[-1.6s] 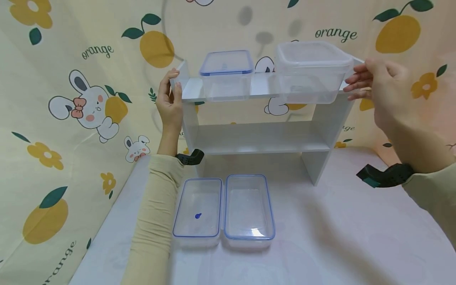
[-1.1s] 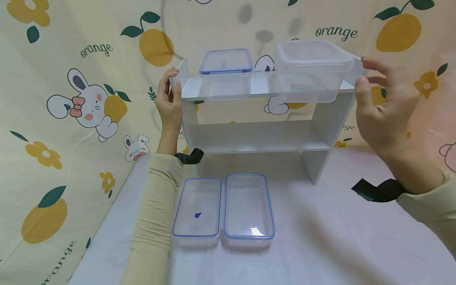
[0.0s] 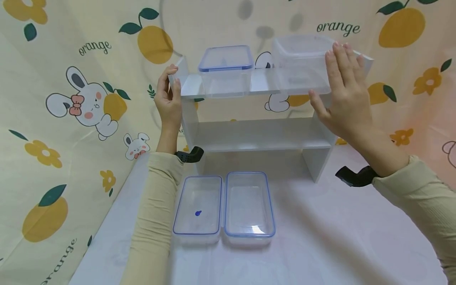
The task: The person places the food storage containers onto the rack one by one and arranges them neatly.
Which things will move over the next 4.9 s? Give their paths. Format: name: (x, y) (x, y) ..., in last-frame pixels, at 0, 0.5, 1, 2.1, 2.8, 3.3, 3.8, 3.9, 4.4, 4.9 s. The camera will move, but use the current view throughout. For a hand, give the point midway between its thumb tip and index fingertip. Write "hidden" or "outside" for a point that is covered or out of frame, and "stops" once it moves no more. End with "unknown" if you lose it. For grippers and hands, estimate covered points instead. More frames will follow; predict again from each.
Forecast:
right hand: (324, 72) (329, 80) (332, 101) (303, 166) (288, 186) (282, 195) (276, 204) (275, 206) (273, 210) (272, 213)

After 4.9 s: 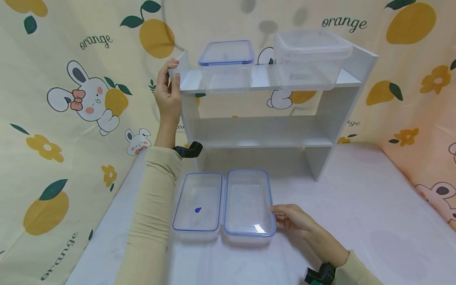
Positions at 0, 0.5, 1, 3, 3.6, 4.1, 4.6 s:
clear container with plain blue-rimmed lid: (249, 206) (251, 203) (255, 200) hidden (274, 160) (274, 153) (270, 150)
right hand: (272, 211) (275, 207) (281, 205) unknown

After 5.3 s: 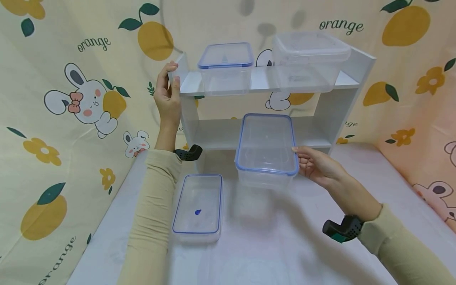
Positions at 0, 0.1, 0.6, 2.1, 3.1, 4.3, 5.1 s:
clear container with plain blue-rimmed lid: (266, 149) (266, 148) (263, 144) (263, 137) (263, 137) (265, 131) (272, 129)
right hand: (297, 149) (296, 148) (292, 143) (299, 148) (262, 171) (262, 156) (280, 148)

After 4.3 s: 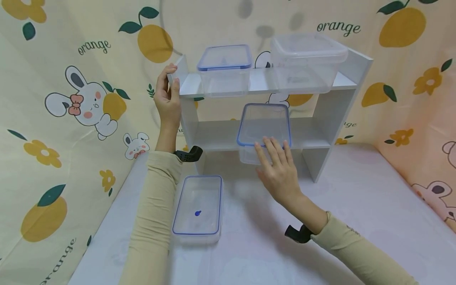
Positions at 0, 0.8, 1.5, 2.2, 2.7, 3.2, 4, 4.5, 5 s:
clear container with plain blue-rimmed lid: (264, 132) (271, 130) (289, 130) (304, 124) stops
right hand: (261, 157) (279, 149) (302, 147) (315, 141) (312, 143) (302, 158) (275, 181) (257, 195) (240, 208)

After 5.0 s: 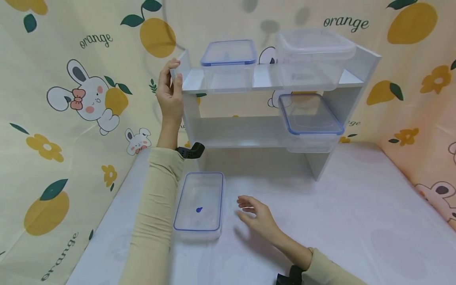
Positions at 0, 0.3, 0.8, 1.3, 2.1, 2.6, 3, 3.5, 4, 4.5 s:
clear blue-rimmed container with blue valve: (199, 204) (199, 204) (199, 204) (200, 204) (204, 204) (209, 205) (214, 204) (222, 199) (228, 193) (234, 183)
right hand: (241, 205) (235, 204) (227, 202) (224, 207) (227, 207) (235, 206) (240, 203) (249, 199) (256, 192) (262, 185)

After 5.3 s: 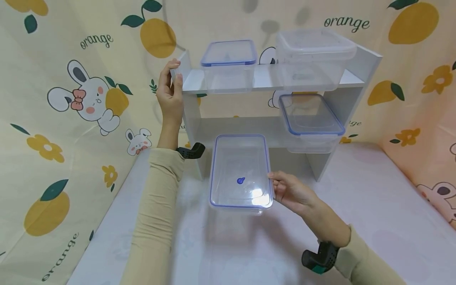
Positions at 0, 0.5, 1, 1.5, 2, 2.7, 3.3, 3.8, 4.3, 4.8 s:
clear blue-rimmed container with blue valve: (241, 175) (241, 164) (241, 159) (239, 156) (239, 152) (235, 146) (236, 140) (236, 135) stops
right hand: (271, 175) (272, 165) (271, 158) (269, 153) (269, 149) (265, 145) (265, 138) (265, 132) (271, 142) (270, 155)

